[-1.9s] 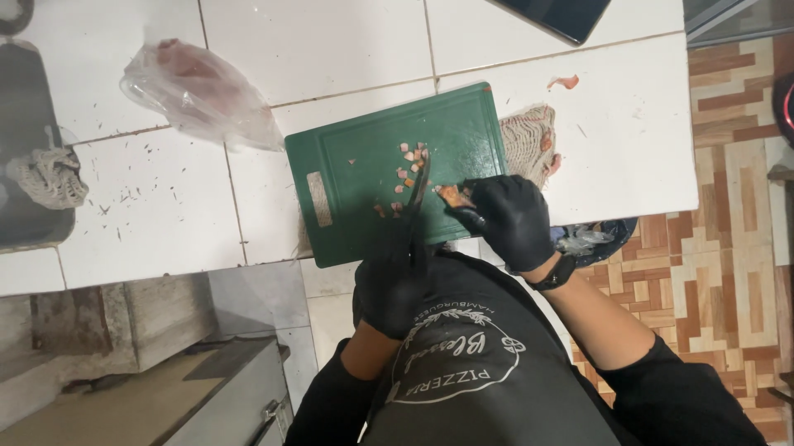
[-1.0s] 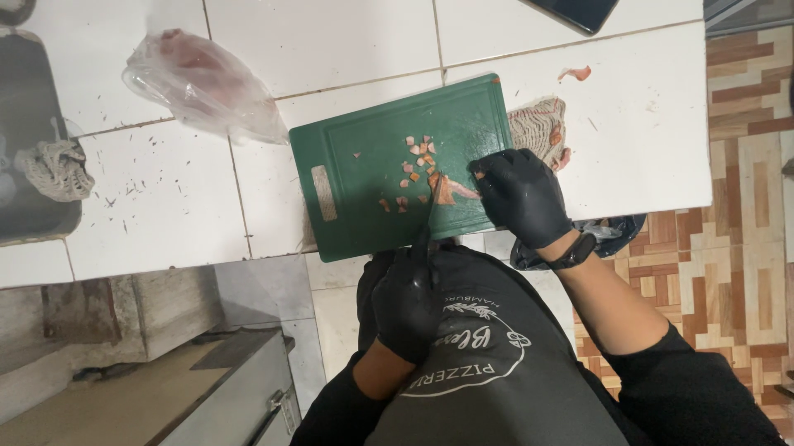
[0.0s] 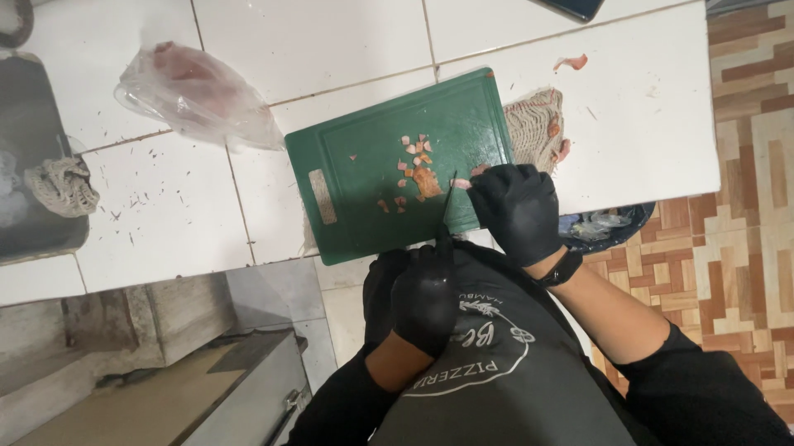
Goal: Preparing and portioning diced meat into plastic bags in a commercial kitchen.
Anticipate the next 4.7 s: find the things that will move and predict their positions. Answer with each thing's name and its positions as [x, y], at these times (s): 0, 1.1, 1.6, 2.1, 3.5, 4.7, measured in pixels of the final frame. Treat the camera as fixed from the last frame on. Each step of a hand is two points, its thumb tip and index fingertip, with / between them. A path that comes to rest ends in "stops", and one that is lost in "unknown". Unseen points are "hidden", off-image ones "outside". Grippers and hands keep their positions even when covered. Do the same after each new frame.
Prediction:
red-handled knife: [444, 213] [455, 223] [458, 222] [443, 231] [417, 224] [428, 220]
slice of meat: [427, 183] [427, 183] [427, 183] [427, 183] [432, 182] [443, 202]
left hand: [442, 275]/[444, 238] [444, 287]/[451, 251] [443, 284]/[445, 257] [429, 286]/[438, 247] [409, 270]/[405, 235] [410, 257]/[420, 226]
right hand: [471, 190]/[476, 178] [483, 190]/[488, 182] [482, 190]/[484, 184] [460, 216]/[466, 201] [448, 195]/[439, 169] [453, 211]/[445, 197]

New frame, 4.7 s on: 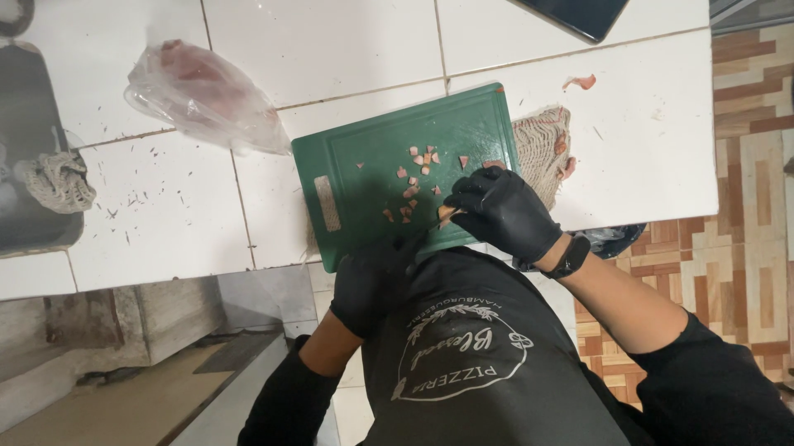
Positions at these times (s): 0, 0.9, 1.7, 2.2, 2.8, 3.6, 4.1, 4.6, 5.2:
red-handled knife: [429, 228] [429, 231] [426, 230] [441, 222] [438, 229] [423, 232] [444, 219] [434, 226] [457, 222]
slice of meat: [447, 212] [443, 217] [448, 213] [450, 207] [454, 210] [460, 205] [462, 200] [472, 202] [470, 201]
left hand: [410, 266]/[421, 233] [418, 256]/[422, 237] [419, 289]/[417, 260] [438, 274]/[436, 243] [438, 286]/[432, 248] [420, 274]/[420, 247] [437, 270]/[439, 235] [429, 269]/[428, 245] [452, 270]/[456, 233]
right hand: [456, 221]/[448, 206] [453, 225]/[446, 213] [454, 223]/[454, 207] [455, 221]/[455, 207] [454, 219]/[462, 204] [461, 215]/[466, 200] [462, 212]/[468, 198] [465, 217]/[475, 196] [480, 210]/[483, 196]

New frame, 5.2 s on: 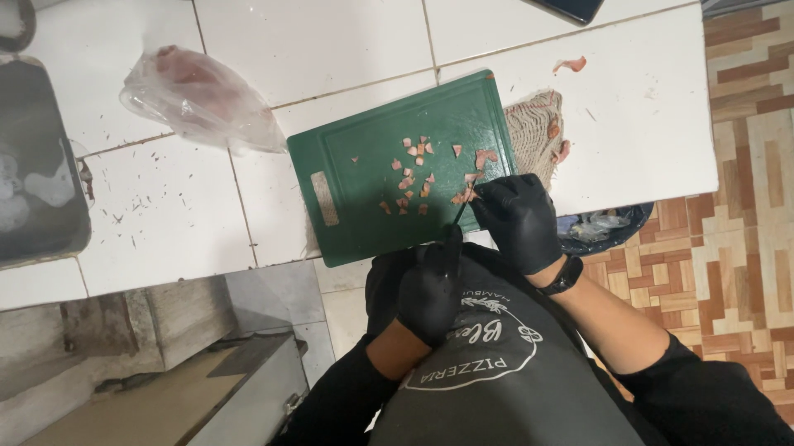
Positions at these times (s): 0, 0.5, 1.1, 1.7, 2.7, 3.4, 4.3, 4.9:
red-handled knife: [458, 217] [452, 216] [462, 227] [463, 232] [469, 232] [449, 261] [455, 254] [427, 260]
left hand: [455, 265]/[457, 228] [435, 265]/[439, 241] [439, 275]/[440, 243] [450, 284]/[454, 248] [441, 277]/[444, 248] [435, 284]/[438, 258] [431, 276]/[431, 250] [429, 286]/[425, 261]
right hand: [479, 204]/[482, 189] [533, 179]/[538, 153] [546, 182]/[550, 168] [482, 219]/[488, 209] [487, 218]/[494, 211] [476, 213]/[476, 198] [516, 128]/[513, 105] [531, 110]/[528, 100]

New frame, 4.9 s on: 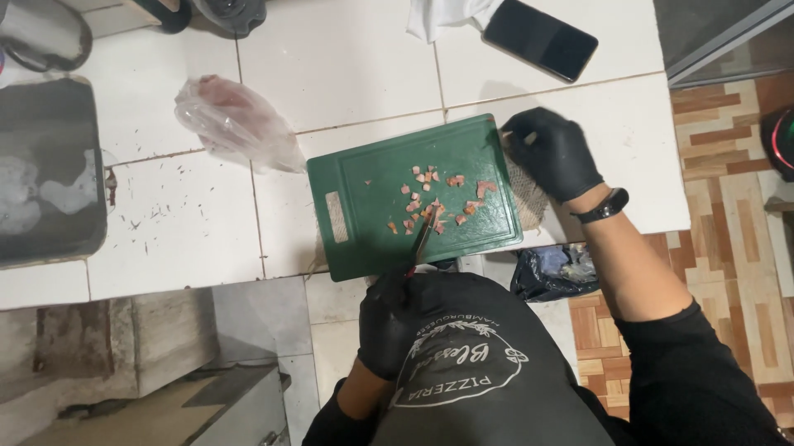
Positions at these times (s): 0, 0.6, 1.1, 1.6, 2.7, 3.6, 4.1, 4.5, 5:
red-handled knife: [423, 240] [365, 211] [344, 213] [275, 219] [203, 202] stops
clear plastic bag of meat: [236, 123] [236, 123] [236, 123] [236, 123] [196, 130] [173, 132] [182, 133] stops
handful of diced meat: [428, 203] [428, 203] [406, 212] hidden [236, 195] [264, 165] hidden hidden hidden
left hand: [417, 292]/[415, 268] [365, 225]/[368, 205] [339, 237]/[345, 218] [309, 240]/[309, 218] [144, 185]/[136, 184] [125, 193]/[116, 187] [118, 189]/[111, 182] [115, 188]/[111, 183] [130, 198]/[124, 193]
right hand: [511, 139]/[509, 131] [454, 199]/[444, 183] [389, 233]/[408, 178] [357, 215]/[362, 204] [204, 168]/[216, 191] [263, 159]/[265, 154] [156, 99]/[152, 119] [228, 251]/[234, 243] [248, 246]/[242, 234]

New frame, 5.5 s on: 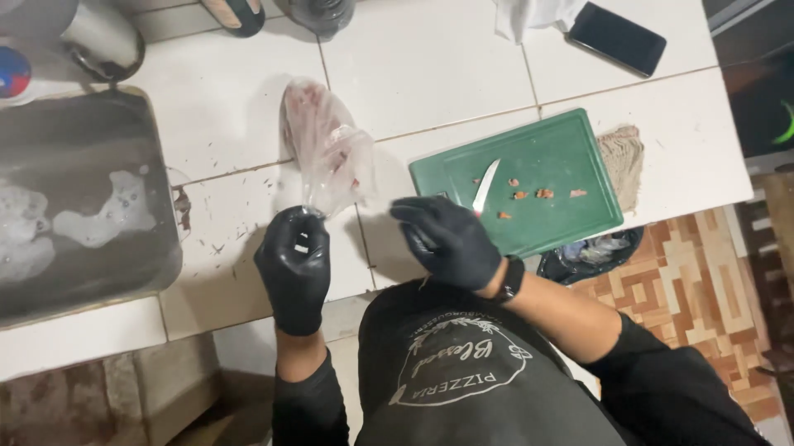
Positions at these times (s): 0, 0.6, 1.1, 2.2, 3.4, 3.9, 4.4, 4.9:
clear plastic bag of meat: [325, 144] [332, 147] [337, 150] [336, 165] [321, 152] [290, 152] [306, 147] [255, 124]
left hand: [315, 219]/[316, 213] [339, 213]/[339, 210] [331, 211]/[330, 208] [458, 253]/[465, 230] [334, 213]/[324, 187] [292, 236]/[286, 230] [264, 174]/[254, 167] [150, 98]/[147, 96]
right hand: [408, 228]/[394, 205] [504, 212]/[506, 197] [468, 210]/[465, 197] [516, 259]/[517, 253] [566, 220]/[567, 211] [335, 200]/[324, 195] [378, 170]/[368, 154] [334, 78]/[330, 77]

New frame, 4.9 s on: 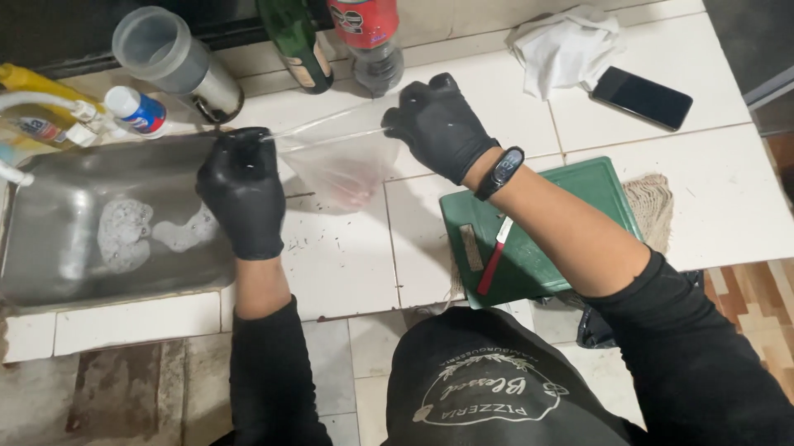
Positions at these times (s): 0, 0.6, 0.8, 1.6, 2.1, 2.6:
clear plastic bag of meat: [340, 159] [389, 187] [404, 170] [383, 195] [393, 185] [393, 179]
left hand: [278, 136]/[276, 135] [435, 232]/[382, 197] [457, 190]/[407, 158] [380, 201]/[351, 170] [397, 210]/[375, 169] [393, 200]/[397, 175]
right hand: [401, 127]/[398, 126] [605, 244]/[604, 228] [544, 238]/[549, 231] [525, 217]/[532, 208] [418, 225]/[412, 209] [418, 190]/[413, 176]

